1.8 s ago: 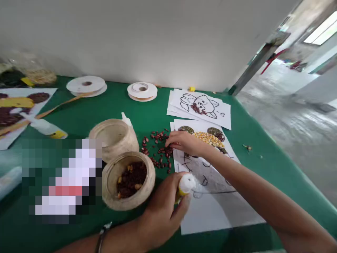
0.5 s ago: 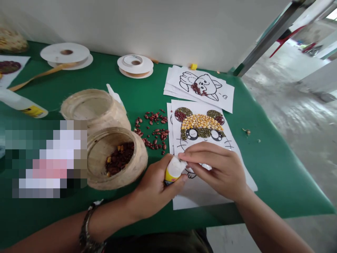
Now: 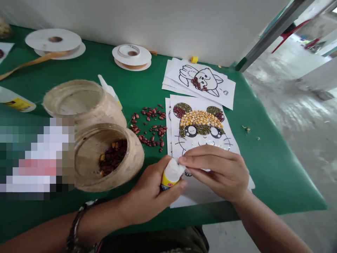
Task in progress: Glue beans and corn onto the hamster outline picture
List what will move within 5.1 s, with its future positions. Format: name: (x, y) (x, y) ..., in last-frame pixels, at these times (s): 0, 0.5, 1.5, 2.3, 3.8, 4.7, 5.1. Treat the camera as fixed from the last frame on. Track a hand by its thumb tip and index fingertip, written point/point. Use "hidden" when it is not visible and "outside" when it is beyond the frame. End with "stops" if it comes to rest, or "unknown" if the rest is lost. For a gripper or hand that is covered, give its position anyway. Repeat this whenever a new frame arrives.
white glue bottle with yellow label: (171, 174) (169, 169) (169, 168) (169, 167) (170, 167) stops
left hand: (184, 179)/(175, 182) (180, 174)/(176, 173) (181, 171)/(176, 175) (180, 170)/(176, 172) (181, 169)/(176, 173) (183, 173)/(179, 178) (184, 171)/(179, 176)
right hand: (186, 167)/(176, 167) (183, 166)/(181, 161) (181, 163)/(172, 160) (185, 158)/(175, 156) (182, 162)/(176, 163) (236, 136)/(233, 135) (229, 137)/(226, 137)

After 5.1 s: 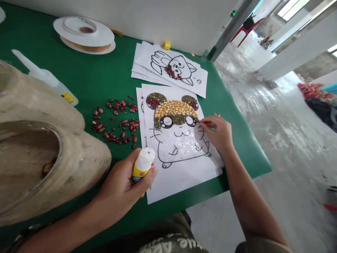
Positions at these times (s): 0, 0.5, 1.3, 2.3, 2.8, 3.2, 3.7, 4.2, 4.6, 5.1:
white glue bottle with yellow label: (142, 165) (143, 165) (144, 166) (145, 168) (145, 174) (143, 173) (143, 173) (139, 167) (142, 169) (143, 167)
left hand: (155, 166)/(151, 172) (156, 167)/(152, 173) (155, 167)/(151, 173) (155, 171)/(149, 176) (155, 176)/(147, 182) (154, 176)/(146, 182) (153, 175)/(145, 182) (151, 170)/(145, 173) (152, 175)/(151, 170) (152, 172)/(149, 173)
right hand: (202, 123)/(199, 124) (203, 123)/(199, 124) (202, 123)/(201, 124) (213, 117)/(209, 125) (197, 110)/(202, 118) (125, 110)/(125, 111) (123, 113)/(123, 116) (138, 115)/(136, 117) (154, 156)/(150, 160) (157, 154)/(151, 157)

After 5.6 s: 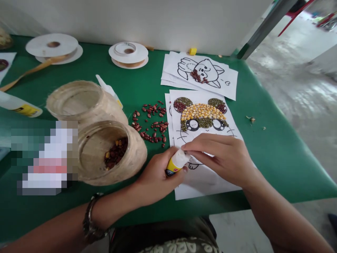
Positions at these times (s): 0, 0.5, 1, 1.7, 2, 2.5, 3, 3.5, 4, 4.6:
white glue bottle with yellow label: (176, 162) (173, 160) stops
small bean: (186, 153) hidden hidden hidden hidden (189, 146) hidden hidden hidden hidden
left hand: (185, 167)/(183, 166) (183, 162)/(182, 162) (182, 162)/(180, 163) stops
right hand: (191, 152)/(181, 152) (186, 157)/(180, 149) (185, 155)/(179, 150) (183, 155)/(179, 153) (184, 154)/(181, 153) (187, 150)/(186, 144) (190, 151)/(190, 140) (207, 139)/(209, 140) (224, 127)/(222, 128) (228, 128)/(226, 125)

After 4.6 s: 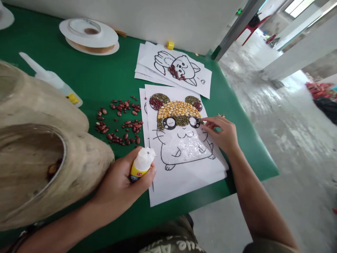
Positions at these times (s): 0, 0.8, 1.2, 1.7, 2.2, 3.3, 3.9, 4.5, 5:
right hand: (202, 125)/(200, 122) (205, 132)/(197, 124) (206, 130)/(198, 124) (206, 130)/(198, 127) (209, 129)/(203, 129) (204, 126)/(202, 127) (204, 128)/(201, 130) stops

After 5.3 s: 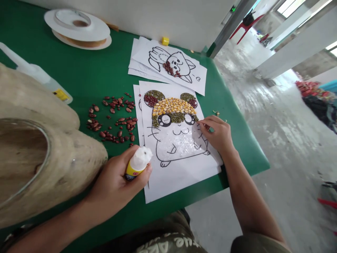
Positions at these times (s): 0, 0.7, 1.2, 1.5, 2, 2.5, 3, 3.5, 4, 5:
white glue bottle with yellow label: (138, 164) (138, 164) (142, 179) (144, 186) (147, 188) (147, 186) (148, 186) (147, 185) (147, 187) (147, 182)
left hand: (150, 163)/(144, 171) (151, 165)/(145, 172) (155, 179)/(147, 190) (154, 185)/(144, 198) (152, 192)/(149, 195) (150, 192)/(149, 193) (149, 194)/(149, 192) (150, 190)/(148, 193) (150, 192)/(147, 194) (149, 188)/(148, 190)
right hand: (201, 123)/(196, 126) (214, 120)/(215, 117) (229, 110)/(227, 131) (224, 111)/(225, 116) (205, 73)/(210, 119) (111, 60)/(151, 113) (99, 80)/(115, 92) unknown

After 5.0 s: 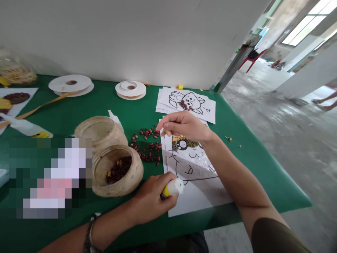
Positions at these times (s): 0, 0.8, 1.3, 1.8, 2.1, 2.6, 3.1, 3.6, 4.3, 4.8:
white glue bottle with yellow label: (172, 189) (168, 178) (168, 178) (172, 191) (172, 192) (172, 192) (176, 201) (172, 203) (173, 195) (180, 214)
left hand: (173, 194)/(173, 195) (176, 183)/(172, 185) (177, 181)/(173, 183) (176, 200)/(174, 198) (177, 202)/(173, 199) (175, 203)/(176, 198) (174, 210)/(181, 201) (174, 211)/(176, 204) (176, 209)/(176, 192) (180, 229)/(182, 210)
right hand: (161, 126)/(156, 132) (203, 92)/(190, 91) (199, 101)/(192, 90) (254, 59)/(241, 94) (210, 89)/(205, 93) (195, 104)/(192, 104) (182, 115)/(178, 115) (205, 134)/(199, 135) (164, 139)/(159, 144) (163, 145)/(173, 158)

